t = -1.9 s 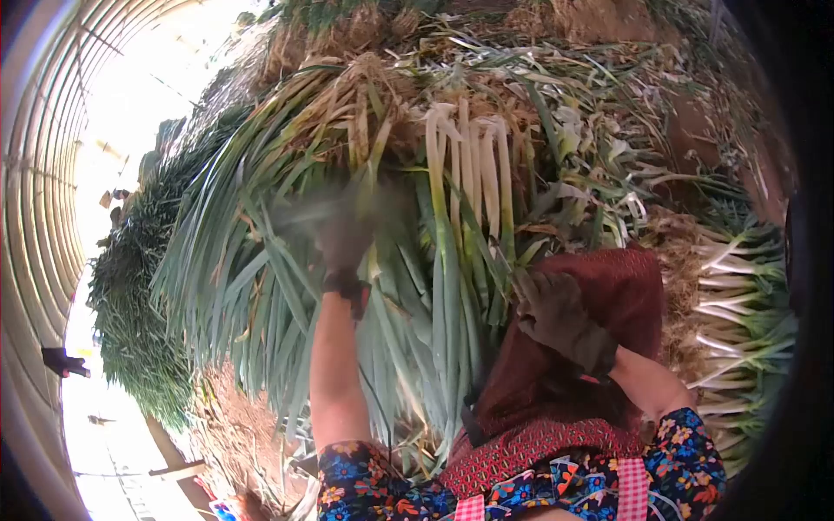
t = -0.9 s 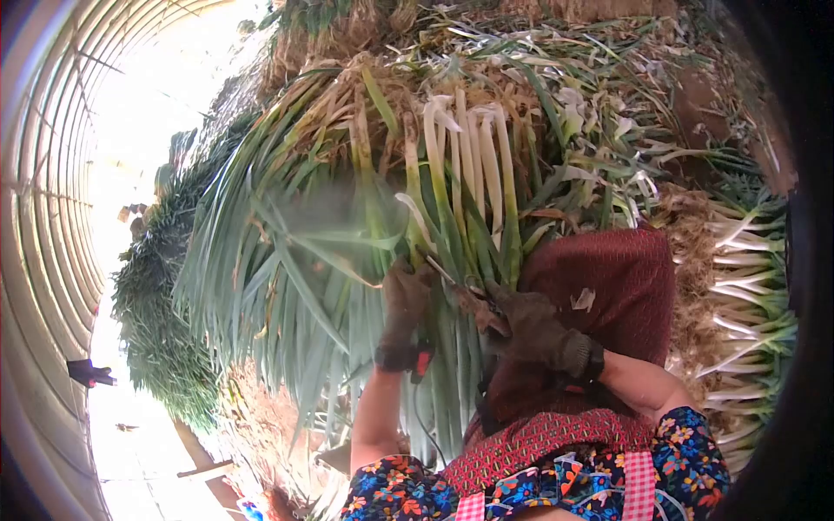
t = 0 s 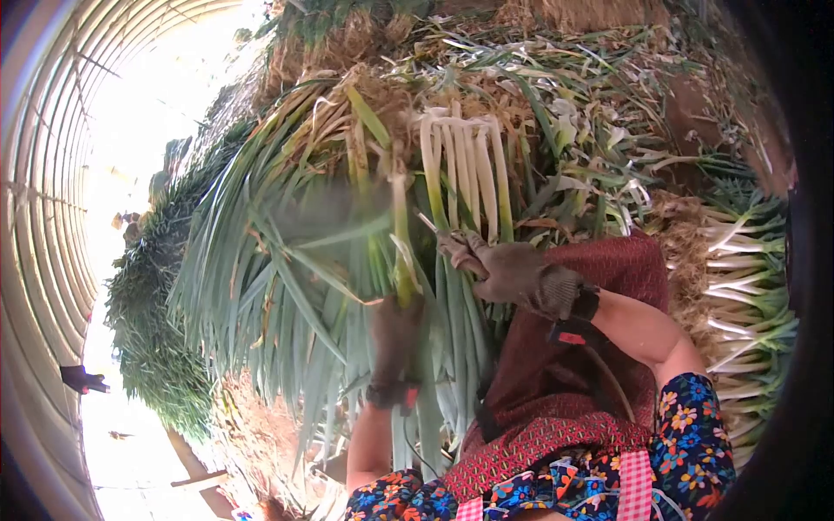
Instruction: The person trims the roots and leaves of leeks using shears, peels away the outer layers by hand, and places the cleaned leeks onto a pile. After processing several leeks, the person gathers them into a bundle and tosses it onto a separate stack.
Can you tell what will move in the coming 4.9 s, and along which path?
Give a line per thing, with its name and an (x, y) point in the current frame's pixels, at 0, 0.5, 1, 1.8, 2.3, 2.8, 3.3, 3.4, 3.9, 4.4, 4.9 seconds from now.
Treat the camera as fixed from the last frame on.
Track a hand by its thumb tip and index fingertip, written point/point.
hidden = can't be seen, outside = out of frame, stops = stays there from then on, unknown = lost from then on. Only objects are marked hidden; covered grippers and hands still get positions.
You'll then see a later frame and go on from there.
metal trimming shears: (453, 245) (439, 211) (443, 189) (432, 247) (416, 222) (418, 218) (406, 187) (406, 198) (407, 186) (425, 173) (397, 257)
leek with thick white stalk: hidden hidden hidden (338, 194) (367, 196) (373, 199) (373, 188) (371, 189) (375, 224) (391, 234) (355, 274)
left hand: (421, 297)/(406, 305) (426, 315)/(420, 315) (411, 328)/(416, 313) (369, 199)/(358, 194) (390, 213)/(380, 218) (380, 218)/(381, 218) (399, 209)/(382, 210) (398, 213)/(383, 209) (406, 252)/(395, 250) (432, 272)/(418, 260) (375, 248)/(358, 246)
right hand: (480, 286)/(473, 234) (452, 240)/(451, 199) (457, 220)/(461, 180) (452, 292)/(444, 236) (431, 256)/(418, 224) (430, 248)/(423, 211) (421, 220)/(424, 174) (425, 229)/(427, 185) (417, 215)/(425, 176) (437, 213)/(436, 162) (419, 294)/(406, 245)

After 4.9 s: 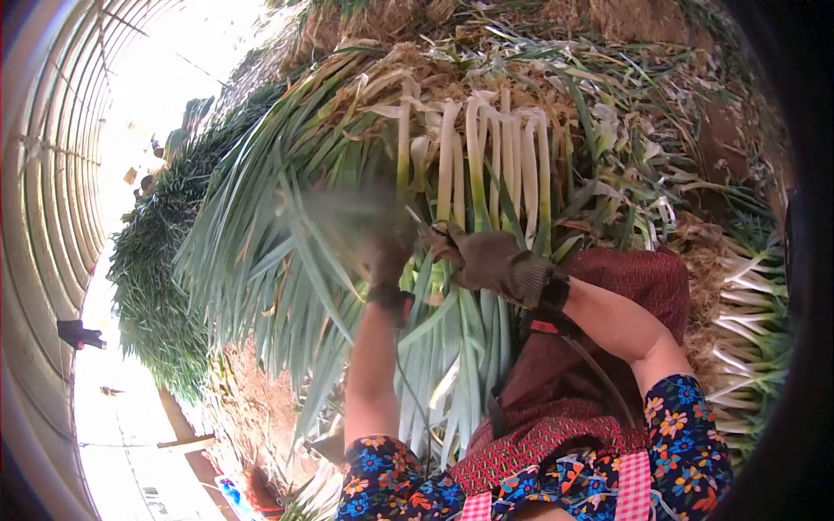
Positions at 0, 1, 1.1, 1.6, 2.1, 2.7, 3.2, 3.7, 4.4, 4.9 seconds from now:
metal trimming shears: (438, 240) (449, 238) (452, 225) (440, 243) (420, 186) (456, 211) (627, 314) (607, 340) stops
leek with thick white stalk: (443, 219) (443, 219) (443, 219) (443, 219) (443, 219) (443, 219) (443, 219) (446, 238) (450, 232) (432, 301)
leek with thick white stalk: (403, 208) (404, 209) (405, 221) (403, 246) (384, 255) (365, 254) (411, 243) (439, 234) (444, 231) (412, 300)
left hand: (407, 226)/(389, 222) (411, 239)/(395, 236) (408, 252)/(395, 249) (414, 279)/(405, 268) (417, 291)/(410, 279) (376, 282)/(377, 271) (419, 277)/(418, 268) (454, 243)/(431, 240) (444, 249)/(449, 242) (425, 323)/(429, 322)
right hand: (456, 282)/(448, 228) (455, 258)/(461, 227) (457, 247)/(464, 216) (455, 278)/(451, 228) (429, 205)/(430, 190) (464, 259)/(459, 210) (623, 375)/(652, 309) (620, 391)/(632, 352) (609, 362)/(620, 345) (617, 325)/(620, 287)

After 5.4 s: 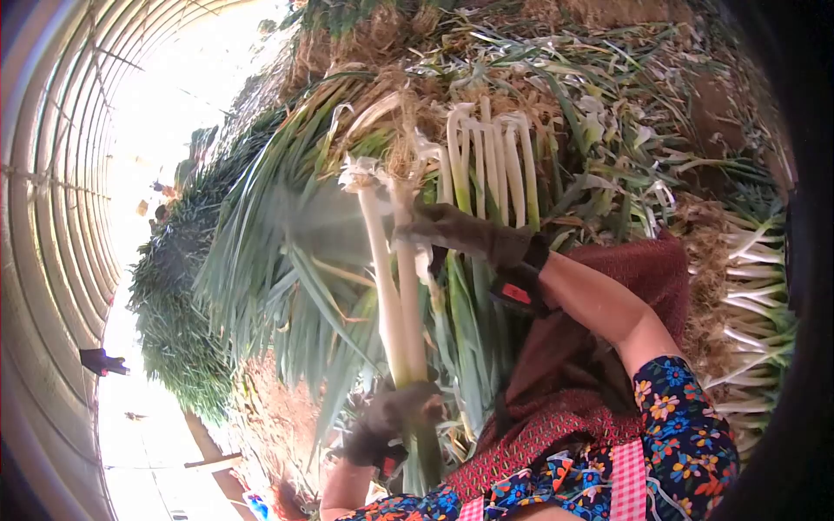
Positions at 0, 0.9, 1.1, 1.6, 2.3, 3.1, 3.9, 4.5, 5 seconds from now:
leek with thick white stalk: (416, 358) (430, 356) (427, 357) (401, 375) (450, 304) (490, 290) (496, 301) (496, 301) (499, 292)
leek with thick white stalk: (396, 358) (422, 359) (420, 360) (388, 379) (469, 287) (505, 292) (493, 322) (509, 331) (486, 304)
peeled outer leek leaf: hidden hidden hidden hidden hidden hidden (472, 253) (389, 161) (341, 273)
left hand: (428, 393)/(430, 381) (434, 399)/(448, 386) (438, 401)/(452, 387) (410, 420)/(425, 402) (469, 328)/(477, 329) (496, 321)/(499, 306) (429, 261)/(426, 250) (312, 196)/(306, 198) (397, 313)/(393, 300)
right hand: (410, 233)/(401, 230) (549, 142)/(545, 93) (465, 215)/(455, 180) (485, 100)/(491, 93) (490, 259)/(456, 250) (544, 223)/(534, 212) (547, 254)/(513, 238) (551, 292)/(541, 286) (509, 258)/(492, 250)

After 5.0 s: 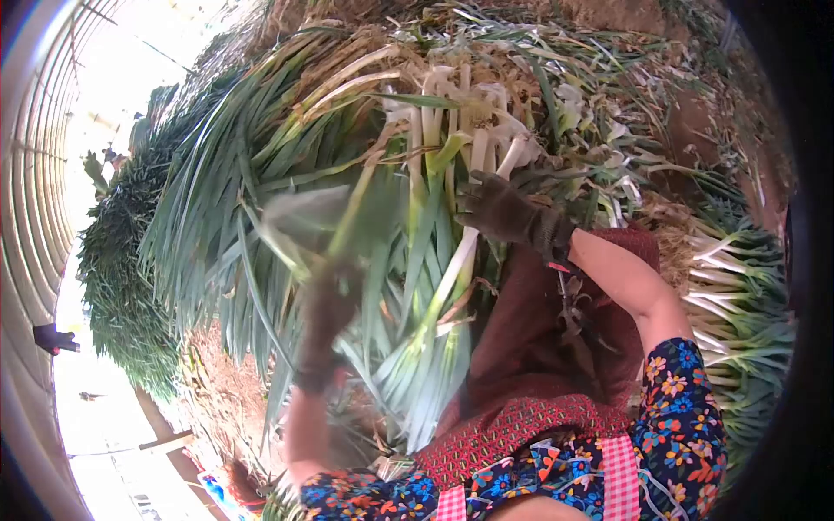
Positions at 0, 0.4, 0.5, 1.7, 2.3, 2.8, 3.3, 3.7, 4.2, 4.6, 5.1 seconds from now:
leek with thick white stalk: (467, 260) (477, 253) (474, 254) (641, 255) (767, 262) hidden hidden hidden hidden hidden hidden
leek with thick white stalk: (451, 274) (463, 269) (465, 267) (639, 265) (758, 253) hidden hidden hidden hidden hidden hidden
leek with loose white skin: hidden hidden hidden hidden hidden hidden (459, 169) (459, 169) (459, 169) (432, 208) (436, 227)
peeled outer leek leaf: (297, 228) (366, 229) (366, 229) hidden hidden hidden hidden hidden hidden hidden hidden
left hand: (356, 277)/(352, 262) (448, 303)/(433, 283) (454, 305)/(440, 282) (571, 310)/(577, 269) (531, 265)/(538, 232) (434, 267)/(428, 251) (457, 212)/(432, 190) (447, 211)/(440, 203) (412, 34)/(421, 14) (418, 214)/(419, 210) (438, 242)/(441, 223)
right hand: (477, 227)/(461, 217) (488, 229)/(485, 224) (479, 229)/(479, 227) (655, 247)/(661, 249) (753, 265)/(754, 267) (721, 280)/(722, 270) (587, 255)/(584, 231) (592, 255)/(588, 234) (588, 259)/(585, 236) (586, 260)/(583, 237) (583, 262)/(579, 239)

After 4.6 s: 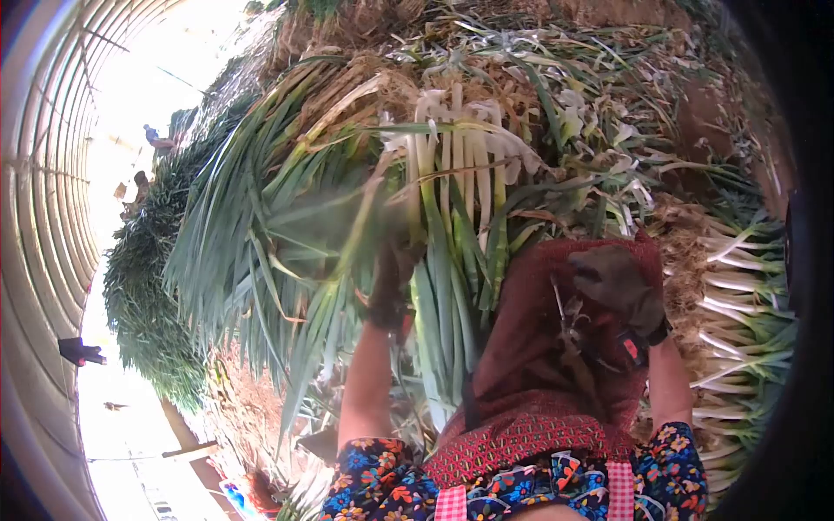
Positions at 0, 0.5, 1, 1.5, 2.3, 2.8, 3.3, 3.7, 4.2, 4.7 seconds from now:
leek with loose white skin: (425, 234) (424, 256) (360, 229) (359, 236) (395, 287) (407, 296) (431, 335) (430, 362) (358, 364) (397, 324)
thin yellowish leek: (352, 241) (352, 241) (352, 241) (352, 241) (352, 241) (352, 241) (405, 290) (391, 267) (359, 233) (367, 212)
peeled outer leek leaf: hidden hidden hidden (431, 248) (450, 245) (557, 87) hidden hidden hidden hidden
left hand: (416, 239)/(418, 234) (431, 267)/(434, 249) (365, 201)/(367, 194) (365, 217)/(364, 207) (410, 310)/(403, 295) (407, 313)/(403, 294) (422, 352)/(418, 326) (424, 381)/(417, 363) (358, 379)/(364, 367) (402, 349)/(410, 325)
right hand: (580, 280)/(576, 256) (577, 282)/(573, 258) (579, 286)/(575, 265) (577, 286)/(573, 264) (421, 210)/(417, 212) (585, 36)/(584, 25) (485, 235)/(476, 212) (446, 218)/(436, 199) (326, 141)/(308, 117) (470, 148)/(459, 71)

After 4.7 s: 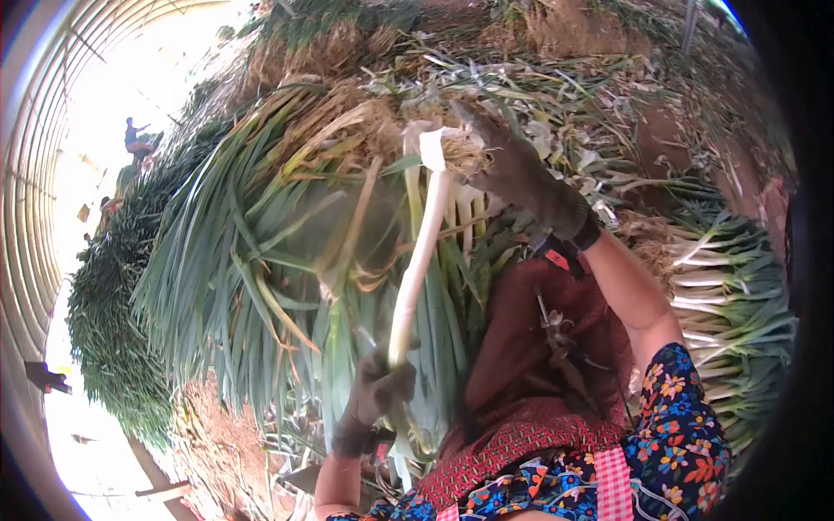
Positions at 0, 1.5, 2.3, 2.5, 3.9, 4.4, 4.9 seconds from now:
leek with loose white skin: (399, 345) (421, 240) (418, 239) (432, 241) (371, 346) (354, 349) (347, 351)
small bunch of leeks: (450, 234) (450, 234) (441, 241) (452, 242) (400, 341) (382, 338) (382, 341)
left hand: (411, 368)/(413, 345) (436, 249)/(406, 230) (440, 260)/(441, 246) (443, 262)/(449, 248) (400, 383)/(400, 365) (383, 395)/(388, 365) (378, 387)/(388, 366)
right hand: (468, 173)/(465, 102) (539, 256)/(529, 229) (526, 307)/(519, 284) (522, 307)/(518, 285) (457, 214)/(463, 215) (413, 213)/(419, 179) (461, 144)/(463, 143)

